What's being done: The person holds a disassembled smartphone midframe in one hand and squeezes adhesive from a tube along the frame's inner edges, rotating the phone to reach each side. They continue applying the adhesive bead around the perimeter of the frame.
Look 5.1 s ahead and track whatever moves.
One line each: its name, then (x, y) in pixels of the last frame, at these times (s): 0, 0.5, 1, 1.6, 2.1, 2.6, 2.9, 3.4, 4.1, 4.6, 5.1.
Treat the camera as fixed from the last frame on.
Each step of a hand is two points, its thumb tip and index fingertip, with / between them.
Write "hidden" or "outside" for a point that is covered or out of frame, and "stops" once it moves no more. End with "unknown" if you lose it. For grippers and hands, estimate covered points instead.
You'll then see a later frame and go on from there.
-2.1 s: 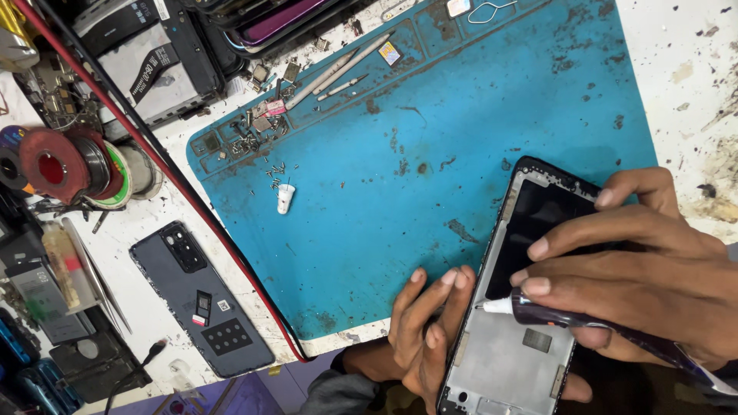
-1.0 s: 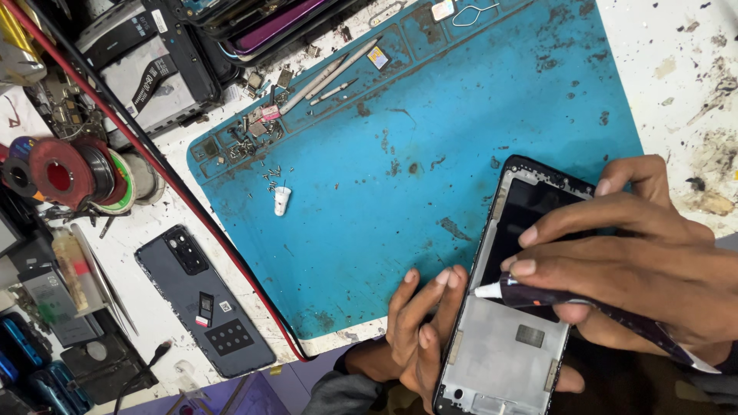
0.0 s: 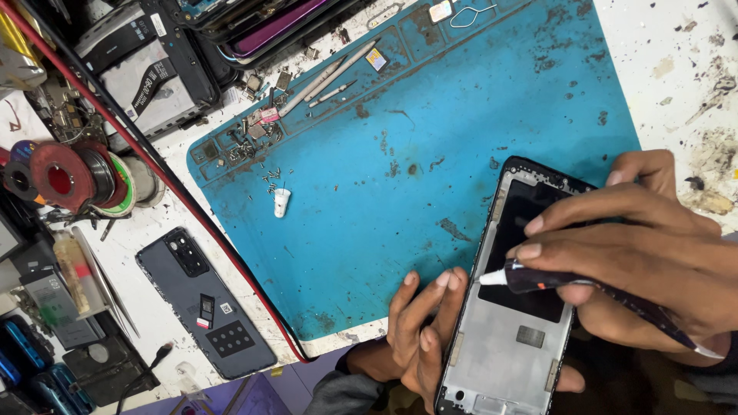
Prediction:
silver and black smartphone midframe: (515, 300) (515, 301) (514, 302) (514, 301) (513, 301) (513, 300) (511, 300) (511, 301) (499, 304) stops
black adhesive tube with white nozzle: (596, 286) (597, 278) (595, 280) (595, 291) (596, 273) (597, 263) (596, 262) (610, 242) (594, 249) stops
left hand: (477, 330)/(424, 316) (480, 321)/(424, 320) (481, 333)/(424, 322) (478, 322)/(424, 326) (476, 325)/(423, 325) (563, 369)/(421, 342) (478, 333)/(421, 328) (567, 379)/(416, 352) (486, 316)/(408, 313) (474, 325)/(405, 323) (473, 327)/(405, 324)
right hand: (557, 287)/(538, 262) (556, 272)/(541, 251) (552, 275)/(543, 252) (549, 294)/(535, 265) (553, 273)/(543, 249) (555, 256)/(543, 237) (559, 252)/(547, 231) (571, 215)/(553, 206) (558, 251)/(534, 218) (554, 249)/(532, 219) (550, 257)/(532, 221)

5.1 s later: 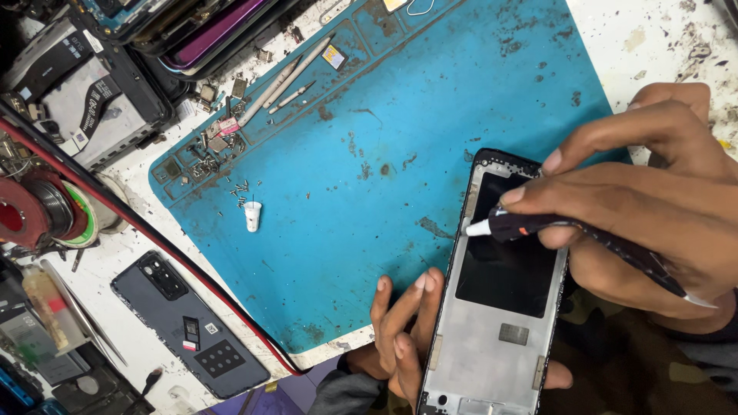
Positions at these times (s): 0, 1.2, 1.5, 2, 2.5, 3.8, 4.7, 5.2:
silver and black smartphone midframe: (498, 296) (498, 294) (498, 295) (498, 296) (497, 294) (490, 297) (485, 300) (482, 300)
black adhesive tube with white nozzle: (586, 229) (586, 215) (587, 204) (587, 202) (588, 189) (584, 181) (574, 185) (571, 184)
left hand: (472, 321)/(400, 328) (474, 328)/(398, 326) (474, 323)/(399, 326) (476, 323)/(398, 328) (490, 330)/(398, 331) (558, 387)/(404, 327) (458, 320)/(389, 327) (445, 317)/(387, 317)
right hand: (545, 244)/(523, 208) (556, 218)/(527, 187) (558, 206)/(530, 178) (560, 196)/(527, 172) (561, 167)/(536, 154) (572, 184)/(526, 164) (541, 163)/(518, 150) (547, 167)/(513, 147)

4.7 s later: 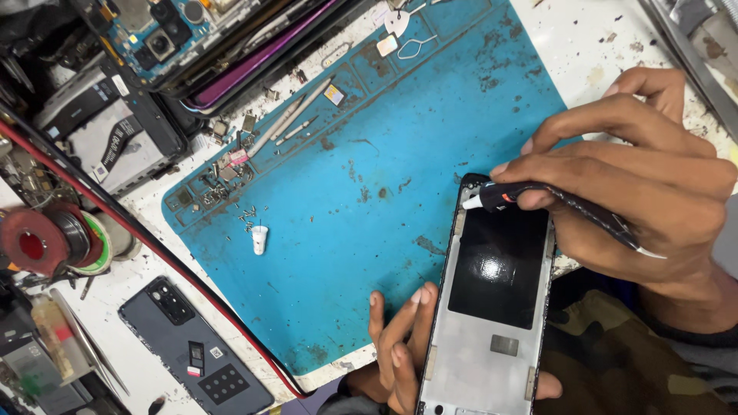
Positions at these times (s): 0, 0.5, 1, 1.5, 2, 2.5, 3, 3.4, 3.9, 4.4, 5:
black adhesive tube with white nozzle: (562, 198) (559, 197) (553, 192) (555, 188) (551, 185) (552, 183) (548, 178) (550, 179) (552, 179) (553, 178) (550, 183)
left hand: (463, 333)/(398, 340) (450, 331)/(395, 331) (449, 329)/(397, 330) (457, 327)/(399, 332) (446, 334)/(396, 332) (434, 333)/(396, 331) (448, 334)/(394, 332) (451, 332)/(394, 333) (521, 344)/(433, 327) (540, 375)/(461, 300) (543, 376)/(471, 294)
right hand: (531, 180)/(510, 168) (537, 183)/(505, 166) (529, 179)/(506, 161) (528, 175)/(506, 160) (536, 165)/(509, 159) (539, 165)/(510, 158) (550, 167)/(511, 153) (552, 163)/(514, 151) (553, 164)/(516, 148) (559, 165)/(521, 147) (532, 167)/(515, 158)

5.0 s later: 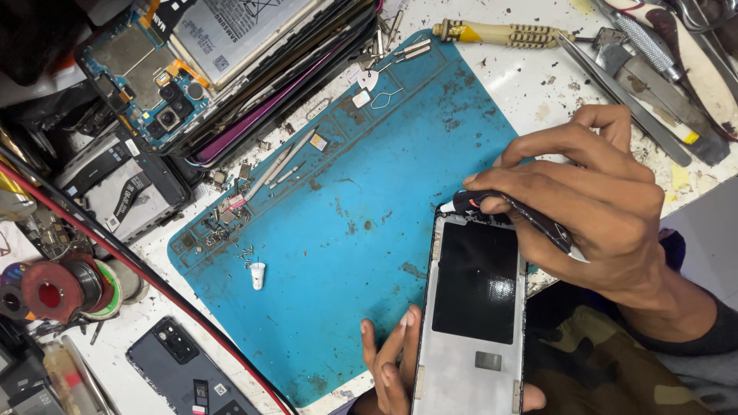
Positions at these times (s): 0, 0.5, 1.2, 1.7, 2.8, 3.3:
silver and black smartphone midframe: (472, 332) (471, 333) (471, 334) (471, 334) (473, 330) (562, 346)
black adhesive tube with white nozzle: (514, 205) (513, 208) (515, 213) (521, 203) (703, 176) outside
left hand: (538, 391)/(460, 313) (540, 394)/(460, 313) (542, 392)/(461, 313) (542, 395)/(455, 322) (544, 398)/(450, 323) outside/(419, 279)
right hand: (499, 192)/(480, 186) (509, 200)/(481, 187) (491, 204)/(476, 192) (524, 193)/(489, 179) (628, 167)/(641, 138) outside

